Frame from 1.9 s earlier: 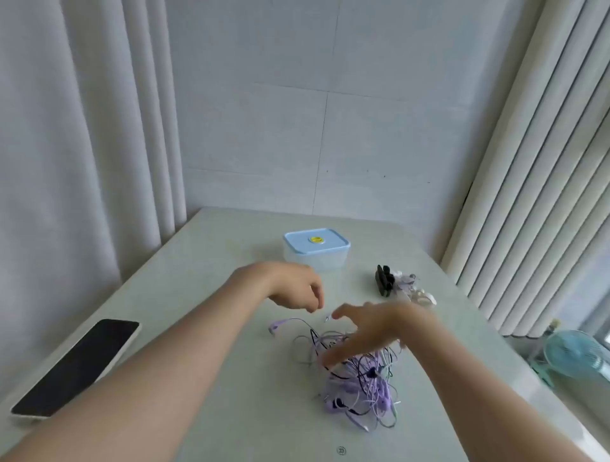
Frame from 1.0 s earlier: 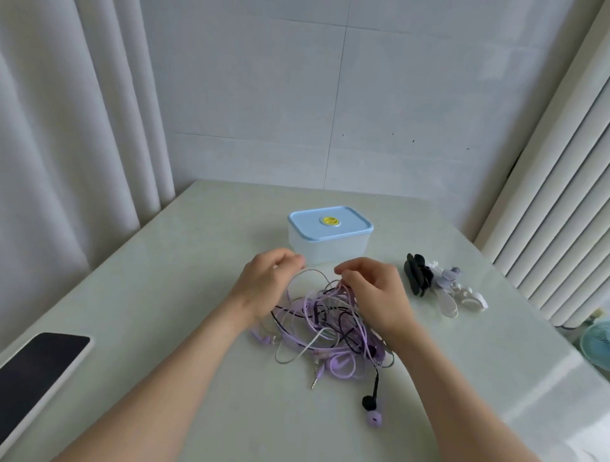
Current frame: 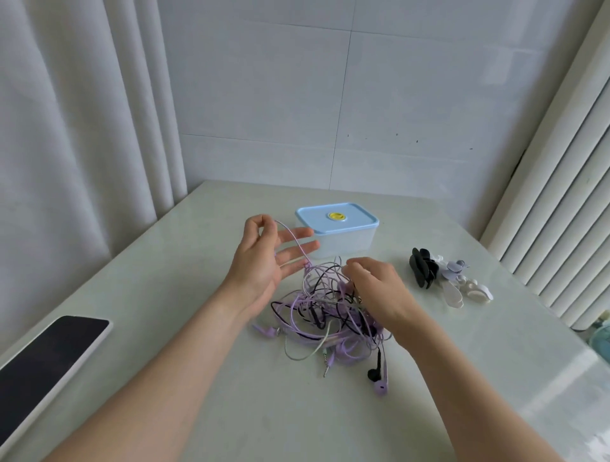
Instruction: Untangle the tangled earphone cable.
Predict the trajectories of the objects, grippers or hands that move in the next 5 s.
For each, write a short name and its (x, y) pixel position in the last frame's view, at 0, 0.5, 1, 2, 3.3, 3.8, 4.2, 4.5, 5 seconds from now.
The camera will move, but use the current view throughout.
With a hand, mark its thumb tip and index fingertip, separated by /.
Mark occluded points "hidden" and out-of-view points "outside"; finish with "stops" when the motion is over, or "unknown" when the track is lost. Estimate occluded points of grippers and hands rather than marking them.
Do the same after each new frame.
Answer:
tangled bunch of earphone cables: (327, 312) (326, 291) (329, 291) (313, 291) (304, 274) (300, 276) (315, 291) (313, 290) (307, 288)
left hand: (270, 218)/(274, 227) (282, 237)/(276, 237) (309, 260)/(312, 260) (309, 259)/(313, 260) (240, 254)/(245, 249) (244, 269)/(252, 245) (303, 258)/(320, 260) (309, 277)/(295, 267) (287, 270)/(281, 249)
right hand: (347, 268)/(341, 272) (358, 250)/(347, 253) (362, 240)/(355, 236) (316, 272)/(311, 268) (376, 232)/(364, 245) (358, 239)/(348, 247) (351, 239)/(330, 246) (372, 235)/(365, 236) (386, 242)/(379, 232)

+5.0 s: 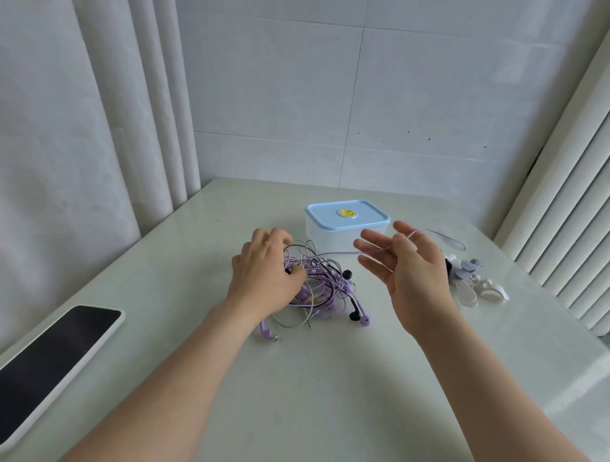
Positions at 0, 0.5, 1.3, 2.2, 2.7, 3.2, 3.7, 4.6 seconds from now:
tangled bunch of earphone cables: (317, 283) (318, 283) (317, 278) (319, 278) (321, 272) (323, 270) (319, 270) (330, 267)
left hand: (297, 265)/(291, 245) (303, 259)/(309, 254) (271, 256)/(265, 276) (310, 244)/(324, 249) (302, 251)/(291, 246) (307, 252)/(312, 267) (310, 253)/(321, 251) (310, 258)/(327, 240)
right hand: (398, 239)/(391, 228) (366, 237)/(380, 246) (358, 262)/(346, 261) (348, 266)/(335, 267) (351, 248)/(340, 257) (362, 257)/(345, 256) (346, 256)/(330, 257) (334, 252)/(331, 250)

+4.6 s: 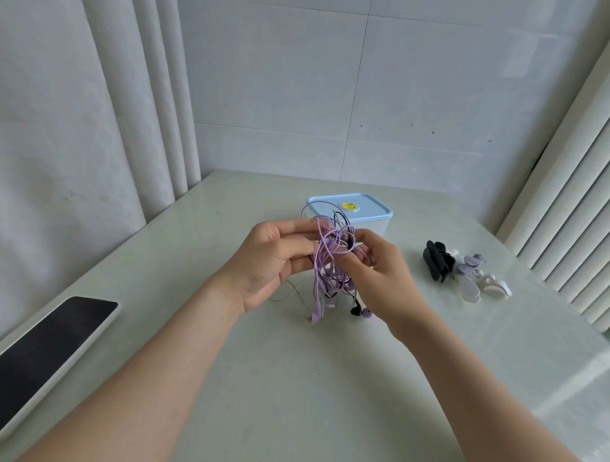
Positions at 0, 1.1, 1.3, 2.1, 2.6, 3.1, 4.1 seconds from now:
tangled bunch of earphone cables: (332, 260) (330, 261) (328, 262) (334, 249) (343, 252) (346, 252) (344, 247)
left hand: (311, 250)/(328, 232) (323, 247)/(331, 251) (321, 248)/(330, 252) (282, 204)/(293, 223) (314, 250)/(309, 242) (314, 237)/(309, 249) (273, 215)/(280, 220)
right hand: (336, 244)/(332, 242) (339, 246)/(331, 244) (337, 246)/(326, 244) (358, 243)/(348, 242) (378, 247)/(366, 240) (382, 248)/(370, 234) (379, 245)/(367, 233)

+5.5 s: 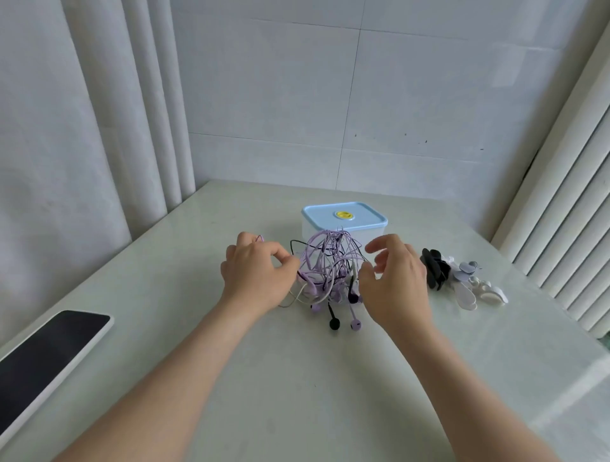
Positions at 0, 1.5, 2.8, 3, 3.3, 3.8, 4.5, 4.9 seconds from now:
left hand: (291, 256)/(291, 263) (345, 287)/(313, 306) (300, 276)/(309, 282) (304, 280)/(320, 280) (299, 258)/(301, 256) (276, 251)/(297, 247) (320, 250)/(325, 253) (311, 244)/(320, 257)
right hand: (368, 265)/(367, 252) (328, 294)/(326, 299) (341, 274)/(328, 259) (342, 269)/(329, 255) (355, 263)/(345, 258) (370, 251)/(359, 256) (357, 244)/(347, 257) (360, 243)/(347, 247)

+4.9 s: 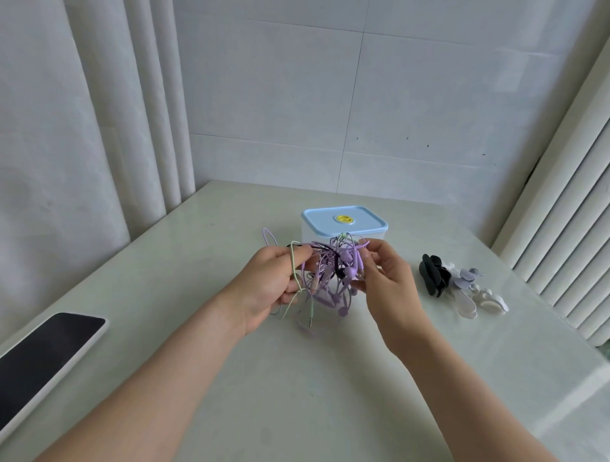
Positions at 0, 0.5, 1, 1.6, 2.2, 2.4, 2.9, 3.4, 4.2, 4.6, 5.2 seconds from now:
tangled bunch of earphone cables: (330, 271) (321, 282) (320, 285) (318, 282) (312, 277) (310, 276) (318, 270) (322, 275) (338, 276) (342, 289) (350, 299)
left hand: (311, 249)/(319, 262) (316, 261)/(320, 270) (326, 227)/(335, 272) (320, 250)/(317, 270) (314, 243)/(321, 267) (313, 237)/(319, 264) (287, 233)/(308, 250) (241, 230)/(267, 248) (266, 221)/(284, 212) (254, 217)/(242, 249) (346, 292)/(309, 307)
right hand: (360, 249)/(347, 252) (340, 268)/(331, 260) (350, 277)/(335, 257) (354, 254)/(353, 255) (352, 247)/(325, 271) (339, 273)/(336, 271) (360, 261)/(361, 246) (382, 269)/(370, 248) (331, 274)/(330, 247) (331, 285)/(322, 288) (366, 281)/(368, 257)

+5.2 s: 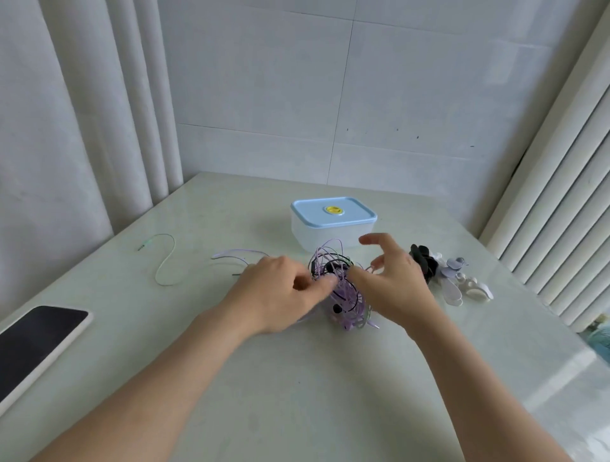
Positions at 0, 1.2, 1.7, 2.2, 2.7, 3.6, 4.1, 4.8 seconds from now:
tangled bunch of earphone cables: (338, 289) (314, 286) (306, 284) (302, 272) (274, 255) (287, 268) (284, 260) (280, 258)
left hand: (334, 281)/(297, 296) (323, 286)/(299, 292) (296, 265)/(282, 282) (284, 248)/(267, 265) (236, 232)/(244, 228) (294, 265)/(289, 276) (290, 263)/(294, 267) (273, 254)/(277, 255)
right hand: (354, 271)/(356, 247) (356, 275)/(346, 262) (334, 282)/(329, 262) (339, 246)/(340, 244) (358, 263)/(357, 247) (391, 217)/(378, 228) (321, 257)/(311, 246) (413, 232)/(401, 229)

